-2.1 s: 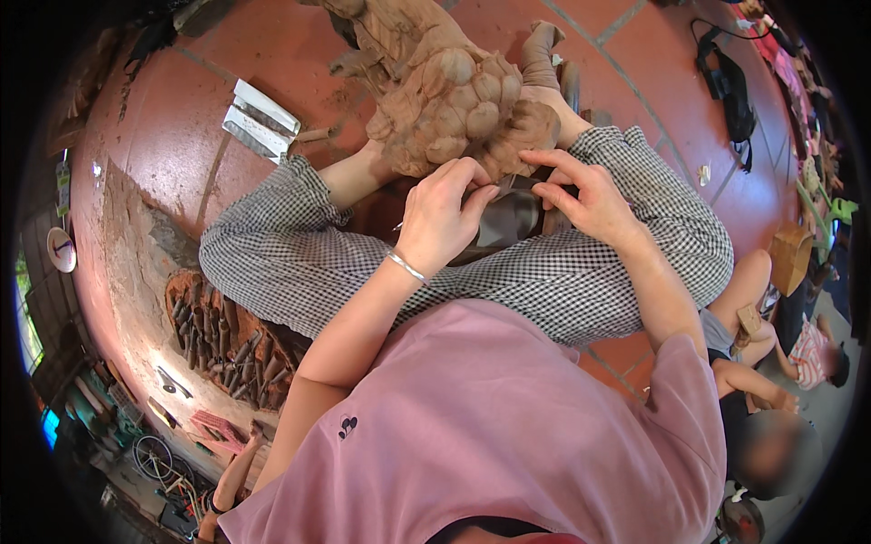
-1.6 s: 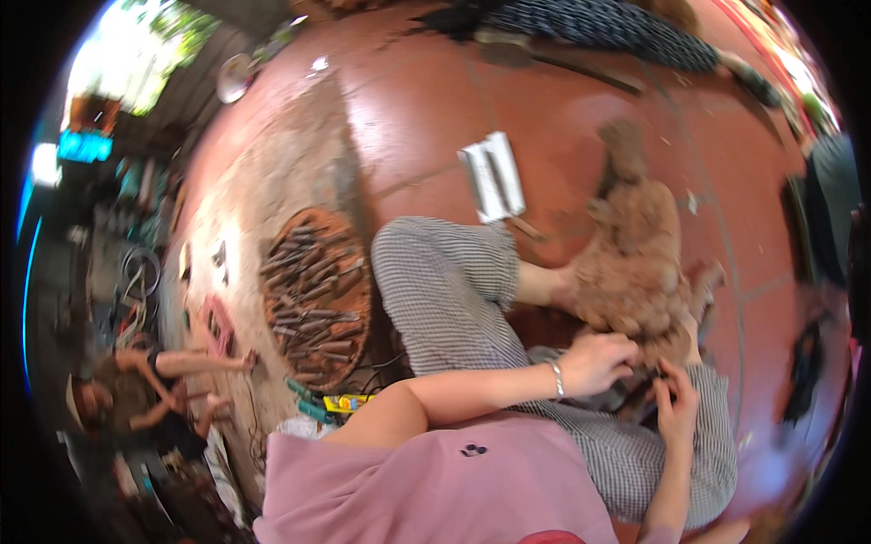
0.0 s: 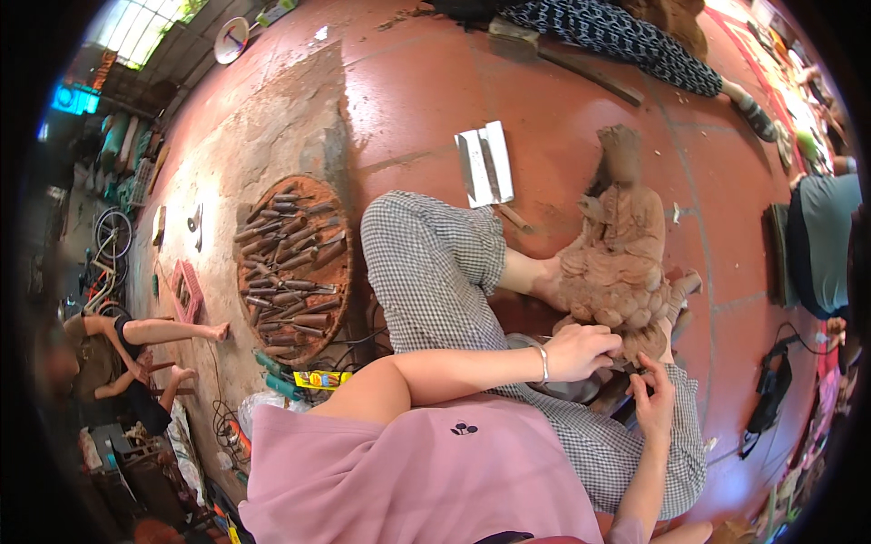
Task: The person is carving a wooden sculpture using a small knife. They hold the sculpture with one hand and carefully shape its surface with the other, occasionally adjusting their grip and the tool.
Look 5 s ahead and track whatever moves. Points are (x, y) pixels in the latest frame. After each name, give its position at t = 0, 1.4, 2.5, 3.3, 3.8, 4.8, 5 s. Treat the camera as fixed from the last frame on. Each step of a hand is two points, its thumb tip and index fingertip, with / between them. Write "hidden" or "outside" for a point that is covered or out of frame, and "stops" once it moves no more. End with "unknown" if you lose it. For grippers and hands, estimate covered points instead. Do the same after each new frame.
wooden-handled chisel: (619, 390) (620, 387) (696, 396) (654, 385) (644, 377) stops
small flat steel scraper: (612, 358) (617, 357) (662, 289) (647, 330) stops
left hand: (607, 365)/(607, 354) (608, 364)/(605, 353) (668, 298)/(677, 288) (657, 343)/(653, 335) (659, 343)/(651, 337) (658, 347)/(661, 337) (659, 348)/(662, 338)
right hand: (635, 376)/(639, 361) (636, 370)/(639, 359) (727, 374)/(722, 353) (664, 358)/(671, 331) (650, 356)/(664, 327) stops

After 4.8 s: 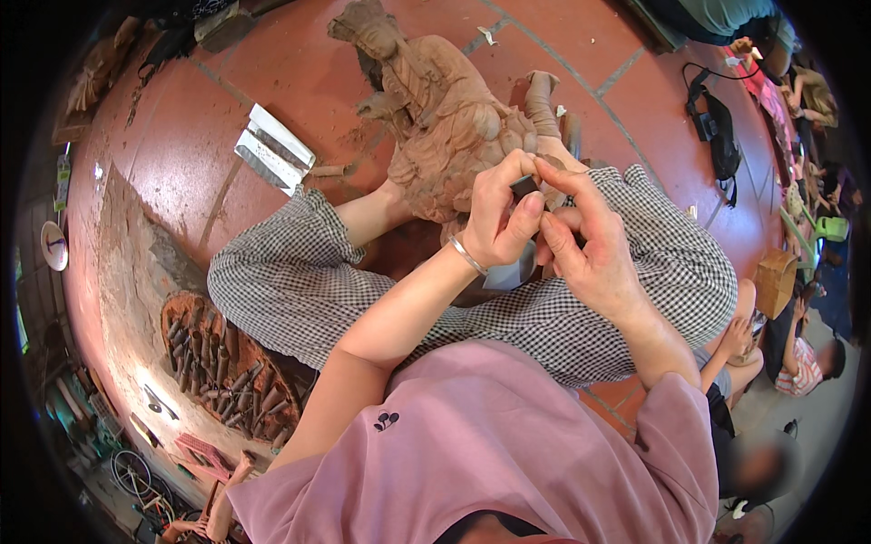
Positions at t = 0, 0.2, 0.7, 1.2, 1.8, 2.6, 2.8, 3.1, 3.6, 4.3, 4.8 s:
wooden-handled chisel: (550, 245) (550, 246) (556, 240) (551, 247) (600, 260) hidden hidden hidden hidden hidden hidden
small flat steel scraper: (523, 189) (526, 189) (542, 179) (538, 189) (588, 165) (203, 397) hidden hidden hidden hidden hidden
long pointed steel carving knife: hidden hidden hidden hidden hidden hidden (206, 393) (178, 370) (552, 134) (492, 29) (473, 29)
left hand: (543, 199)/(543, 180) (546, 199)/(545, 181) (556, 193)/(548, 184) (557, 201)/(552, 180) (590, 181)/(575, 180) (198, 389)/(209, 390) (206, 393)/(213, 395) (159, 363)/(149, 357) (462, 86)/(508, 56) (532, 186)/(533, 149) (543, 196)/(540, 158)
right hand: (544, 221)/(538, 164) (547, 221)/(538, 168) (554, 212)/(545, 176) (558, 220)/(549, 175) (599, 194)/(601, 156) (728, 115)/(702, 69) (721, 105)/(691, 67) (706, 123)/(682, 84) (551, 173)/(496, 79) (474, 59)/(473, 53) (471, 64)/(469, 54)

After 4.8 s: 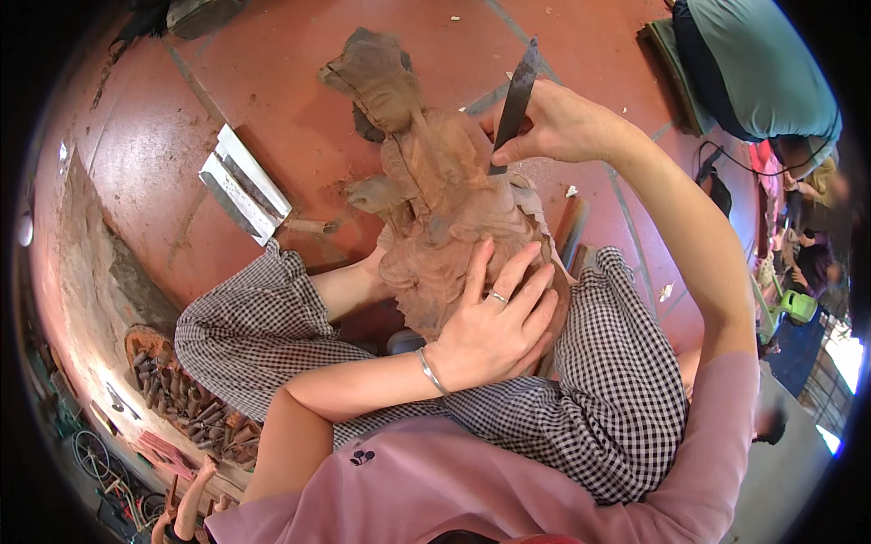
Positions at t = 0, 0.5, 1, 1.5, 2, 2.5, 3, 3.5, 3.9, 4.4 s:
long pointed steel carving knife: (514, 106) (546, 97) (484, 80) (424, 112) (505, 57) (540, 126) (531, 89) (529, 122) (530, 87) (751, 243)
left hand: (540, 335)/(549, 299) (538, 337)/(543, 304) (533, 334)/(539, 302) (523, 324)/(530, 300) (524, 323)/(535, 298) (509, 302)/(498, 217) (505, 298)/(489, 213) unknown
right hand: (500, 158)/(499, 137) (496, 147)/(498, 129) (475, 140)/(484, 122) (445, 152)/(445, 127) (465, 105)/(481, 101) (502, 176)/(523, 161) (499, 148)/(499, 132) (497, 157)/(497, 144) (488, 126)/(495, 119) (751, 208)/(747, 214)

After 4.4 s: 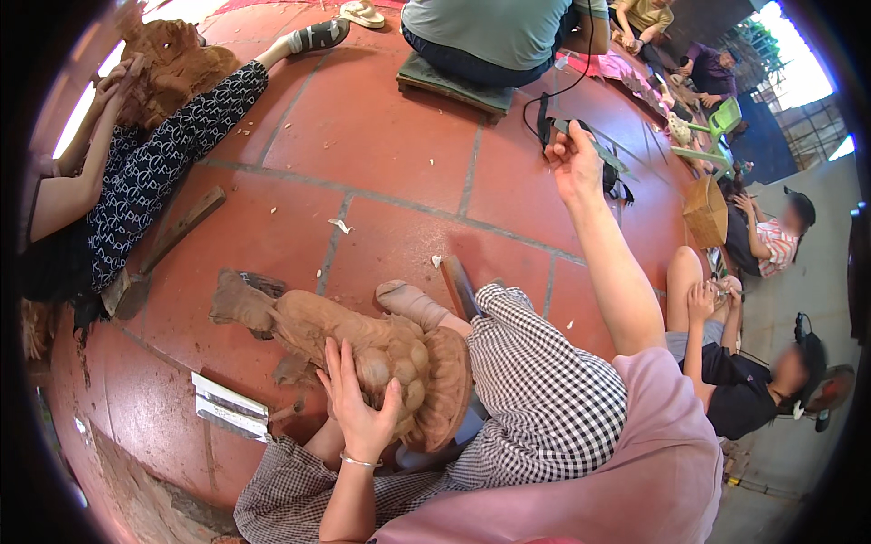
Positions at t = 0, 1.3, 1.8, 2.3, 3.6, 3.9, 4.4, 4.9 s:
long pointed steel carving knife: (593, 146) (450, 310) (360, 273) (337, 256) (333, 242) (359, 245) (358, 262) (335, 249)
left hand: (394, 384)/(345, 342) (307, 361)/(270, 363) stops
right hand: (565, 123)/(567, 131) (444, 346)/(447, 344) (353, 322)/(357, 308) (342, 305)/(340, 296) (323, 286)/(325, 280) (341, 286)/(352, 279) (344, 307)/(351, 297) (326, 299)/(333, 289)

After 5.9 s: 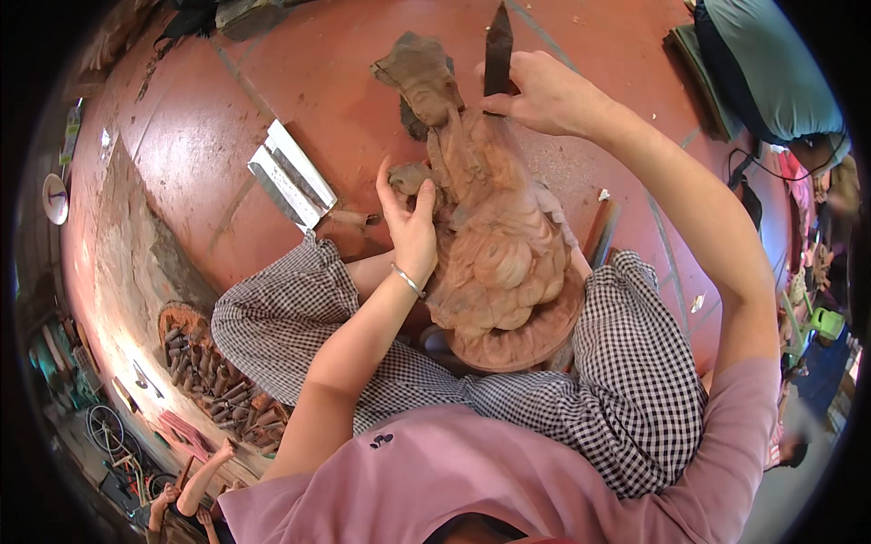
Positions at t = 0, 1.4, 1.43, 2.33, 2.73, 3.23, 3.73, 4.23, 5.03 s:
long pointed steel carving knife: (497, 57) (464, 72) (458, 86) (454, 85) (441, 114) (485, 61) (569, 105) (556, 96) (552, 98)
right hand: (493, 116)/(494, 97) (469, 112)/(489, 101) (467, 117)/(486, 105) (468, 128)/(473, 115) (477, 144)/(473, 130) (486, 115)/(502, 104) (517, 142)/(536, 135) (510, 138)/(520, 123) (509, 136)/(521, 126)

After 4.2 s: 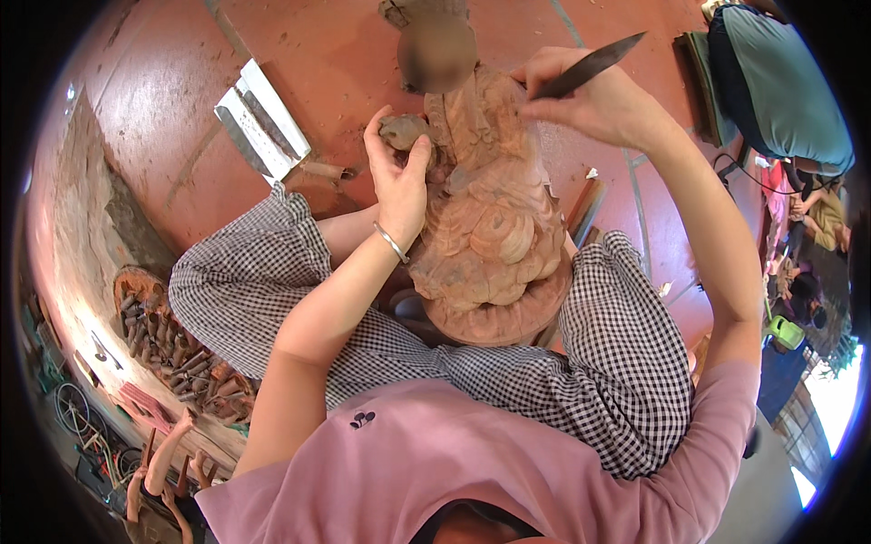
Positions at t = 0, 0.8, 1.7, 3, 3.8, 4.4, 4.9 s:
long pointed steel carving knife: (582, 69) (576, 71) (576, 105) (546, 66) (599, 63) (587, 56) (594, 88)
right hand: (524, 103)/(537, 89) (523, 100)/(536, 92) (517, 97)/(524, 86) (504, 85)/(517, 80) (525, 89)/(534, 89) (527, 81)/(532, 89) (527, 102)/(532, 98)

